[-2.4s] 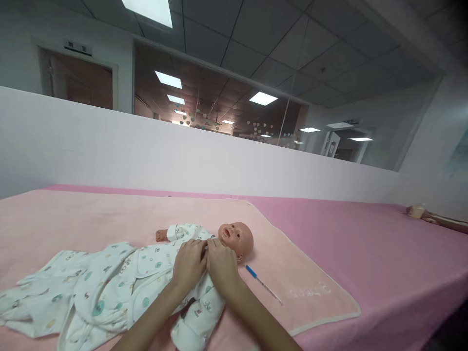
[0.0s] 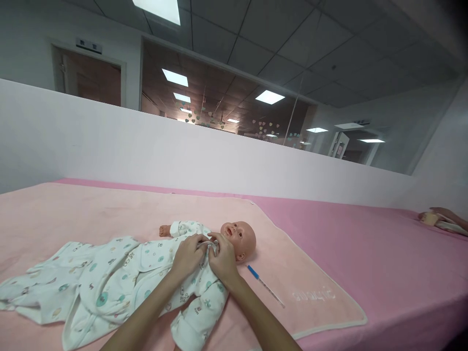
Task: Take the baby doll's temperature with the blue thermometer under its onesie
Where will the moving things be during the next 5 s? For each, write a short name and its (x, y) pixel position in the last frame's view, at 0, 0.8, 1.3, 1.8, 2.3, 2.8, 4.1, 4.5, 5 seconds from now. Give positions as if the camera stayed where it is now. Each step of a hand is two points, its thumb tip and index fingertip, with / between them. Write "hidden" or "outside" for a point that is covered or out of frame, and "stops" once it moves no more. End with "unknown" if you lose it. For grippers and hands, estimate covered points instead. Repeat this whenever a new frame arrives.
white patterned onesie: (139, 278) (141, 275) (135, 275) (135, 275) (135, 276) (135, 276) (137, 278) (138, 286) (135, 292)
left hand: (205, 243)/(210, 243) (192, 258)/(197, 243) (192, 253)/(196, 247) (190, 252)/(196, 250) (187, 253)/(192, 254) (185, 252)/(190, 252) (178, 238)/(178, 245) (170, 269)/(174, 264) (166, 265)/(177, 258)
right hand: (213, 249)/(208, 236) (201, 251)/(192, 247) (198, 249)/(194, 249) (197, 248)/(193, 250) (196, 250)/(192, 251) (197, 249)/(191, 246) (190, 253)/(185, 241) (177, 259)/(175, 260) (178, 257)/(177, 261)

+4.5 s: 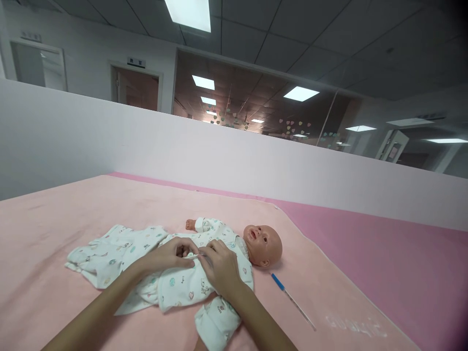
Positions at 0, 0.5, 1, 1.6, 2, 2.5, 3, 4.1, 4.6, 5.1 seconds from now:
left hand: (195, 263)/(198, 259) (192, 258)/(201, 253) (188, 258)/(196, 258) (188, 260)/(191, 259) (187, 260)/(193, 261) (193, 258)/(195, 258) (192, 259)/(188, 262) (188, 259)/(193, 252) (192, 256)/(195, 254) (191, 251)/(195, 257)

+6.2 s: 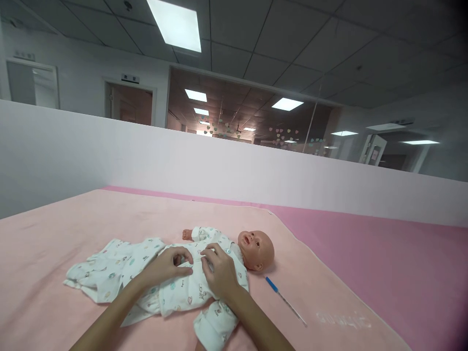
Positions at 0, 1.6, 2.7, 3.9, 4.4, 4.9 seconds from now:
blue-tipped thermometer: (285, 300) (269, 264) (209, 241) (230, 297) (228, 267) (273, 305)
white patterned onesie: (165, 288) (156, 271) stops
left hand: (193, 270)/(191, 267) (212, 232)/(217, 229) (197, 230)/(194, 249) (186, 225)/(190, 231) (194, 228)/(198, 236) (221, 255)/(225, 257)
right hand: (207, 258)/(200, 255) (292, 273)/(294, 268) (224, 230)/(210, 239) (209, 257)/(200, 314) (229, 248)/(217, 268) (269, 304)/(263, 295)

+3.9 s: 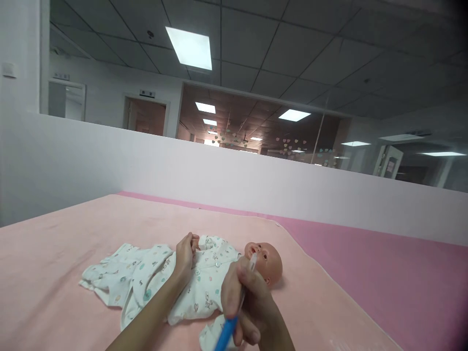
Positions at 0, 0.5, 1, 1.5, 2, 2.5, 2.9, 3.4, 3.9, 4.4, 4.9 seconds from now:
blue-tipped thermometer: (238, 305) (235, 276) (280, 322) (270, 312) (267, 304) stops
left hand: (194, 232)/(198, 238) (202, 235)/(205, 244) (228, 264)/(231, 267) (235, 262)/(235, 265) (231, 264)/(237, 265) (232, 260)/(235, 262) (234, 257)/(236, 259) (227, 266)/(217, 267) (219, 268)/(218, 268) stops
right hand: (218, 264)/(208, 320) (236, 257)/(224, 277) (276, 322)/(270, 311) (288, 320)/(267, 292) (235, 261)/(223, 254) (238, 261)/(231, 250) (238, 263)/(230, 251) (241, 262)/(231, 255) (239, 266)/(231, 255) stops

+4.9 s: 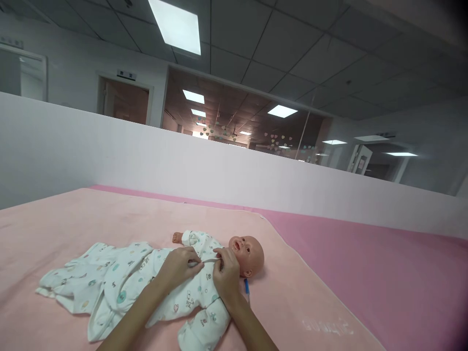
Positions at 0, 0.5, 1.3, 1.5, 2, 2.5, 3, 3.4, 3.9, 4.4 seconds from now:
white patterned onesie: (146, 277) (147, 278) (148, 280) (147, 280) (148, 280) (147, 275) (149, 267) (147, 275) (145, 275) (146, 287)
left hand: (203, 262)/(201, 268) (202, 261)/(201, 265) (202, 262)/(205, 254) (202, 261)/(204, 253) (201, 263)/(206, 256) (202, 262)/(202, 263) (203, 262)/(203, 264) (202, 262)/(202, 263) (201, 262)/(200, 265) (179, 278)/(175, 275)
right hand: (223, 262)/(213, 254) (222, 262)/(211, 255) (219, 261)/(210, 256) (219, 260)/(211, 255) (209, 265)/(203, 255) (209, 261)/(205, 264) (210, 261)/(206, 264) (209, 260)/(206, 265) (212, 260)/(207, 264) (213, 261)/(210, 266)

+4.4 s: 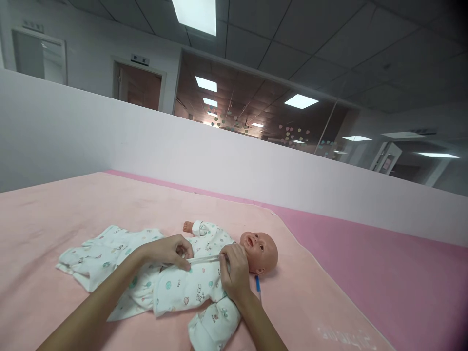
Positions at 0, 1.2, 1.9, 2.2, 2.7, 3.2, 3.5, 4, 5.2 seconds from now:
blue-tipped thermometer: (260, 295) (260, 295) (260, 295) (244, 271) (219, 234) (220, 237) hidden hidden hidden
white patterned onesie: (157, 275) (168, 277) (161, 265) (159, 258) (156, 259) (160, 257) (160, 259) (154, 261) (154, 261)
left hand: (191, 270)/(186, 266) (187, 252)/(193, 252) (223, 250)/(223, 252) (212, 228)/(213, 234) (211, 226)/(214, 229) (202, 218)/(205, 217) (201, 231)/(208, 228) (196, 240)/(198, 238) (195, 239)/(199, 234)
right hand: (225, 256)/(221, 260) (226, 255)/(222, 259) (263, 326)/(265, 325) unknown

